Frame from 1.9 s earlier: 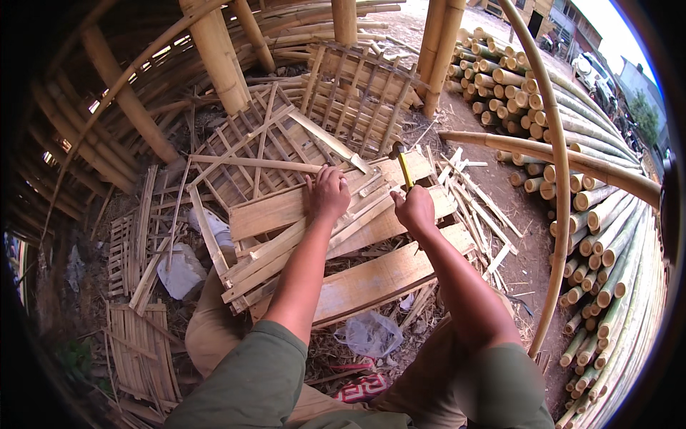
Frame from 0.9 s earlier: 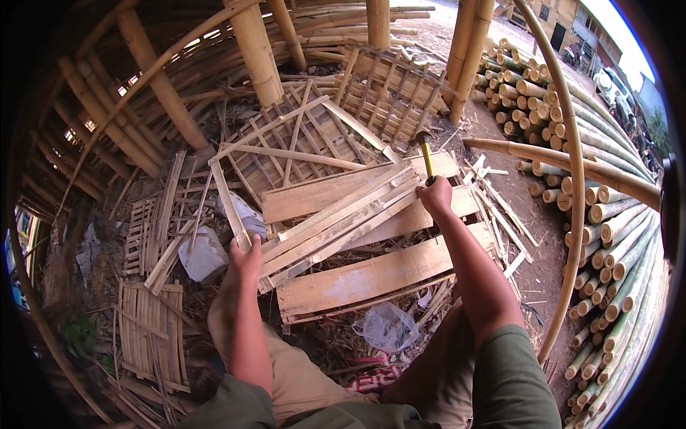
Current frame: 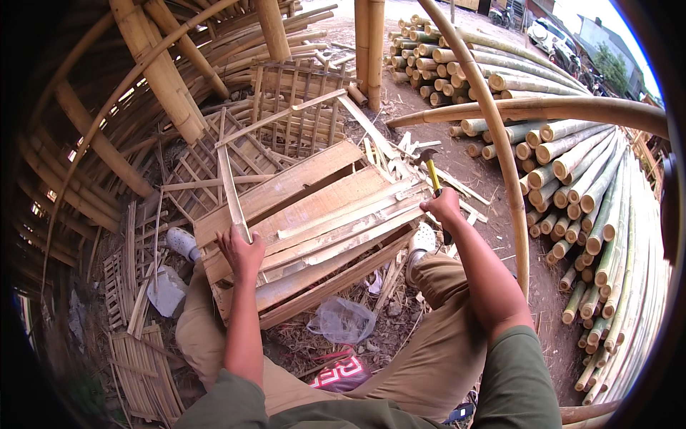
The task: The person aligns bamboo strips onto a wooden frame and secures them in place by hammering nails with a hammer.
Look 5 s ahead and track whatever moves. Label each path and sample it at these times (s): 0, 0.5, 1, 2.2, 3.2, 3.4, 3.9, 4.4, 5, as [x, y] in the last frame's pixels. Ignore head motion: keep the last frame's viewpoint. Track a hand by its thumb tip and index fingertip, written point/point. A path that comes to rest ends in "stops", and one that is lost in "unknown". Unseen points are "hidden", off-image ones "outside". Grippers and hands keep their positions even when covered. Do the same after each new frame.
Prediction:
claw hammer with yellow handle: [432, 174] [415, 184] [415, 175] [412, 187] [432, 168] [409, 195] [433, 173] [422, 188] [440, 185]
bamboo frame with slats: [315, 189] [308, 195] stops
left hand: [256, 232]/[239, 223] [356, 195]/[348, 176] [373, 203]/[359, 198] [348, 195]/[333, 178] [347, 196]/[333, 177] [348, 191]/[334, 173] [346, 196]/[332, 178] [347, 195]/[333, 177] [356, 197]/[351, 195]
right hand: [421, 205]/[435, 202] [412, 215]/[426, 214] [411, 207]/[425, 205] [414, 200]/[422, 215] [431, 189]/[432, 202] [413, 211]/[420, 220] [430, 193]/[431, 206] [420, 203]/[426, 216] [420, 207]/[431, 205]

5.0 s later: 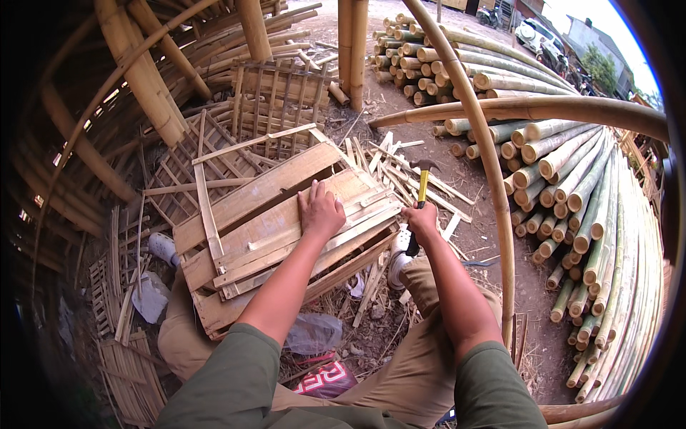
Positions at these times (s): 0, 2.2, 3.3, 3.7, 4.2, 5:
claw hammer with yellow handle: [422, 187] [392, 196] [406, 175] [410, 171] [390, 199] [395, 208]
left hand: [336, 200]/[331, 197] [330, 200]/[320, 180] stops
right hand: [402, 209]/[413, 208] [395, 210]/[403, 222] [399, 203]/[406, 212] [403, 197]/[409, 207] [394, 208]/[403, 219] [402, 220]/[409, 230]

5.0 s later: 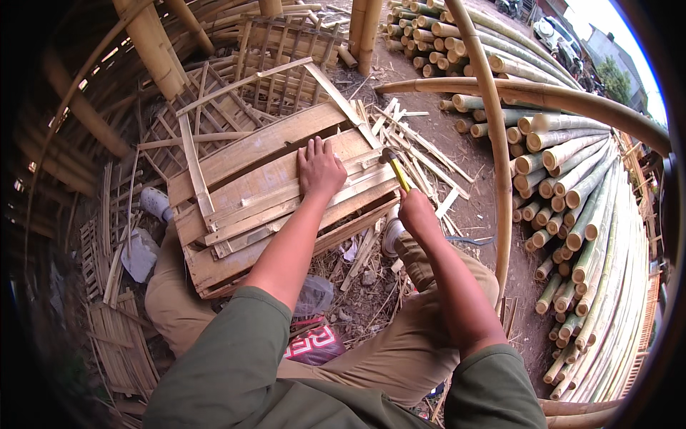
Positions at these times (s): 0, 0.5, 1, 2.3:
claw hammer with yellow handle: [398, 173] [381, 163] [319, 184] [296, 169]
left hand: [334, 155]/[326, 140] [332, 214]/[342, 216] [315, 295]/[319, 292] [328, 291]/[333, 287]
right hand: [403, 185]/[409, 197] [388, 179]/[402, 192] [329, 190]/[347, 193] [319, 181]/[332, 187]

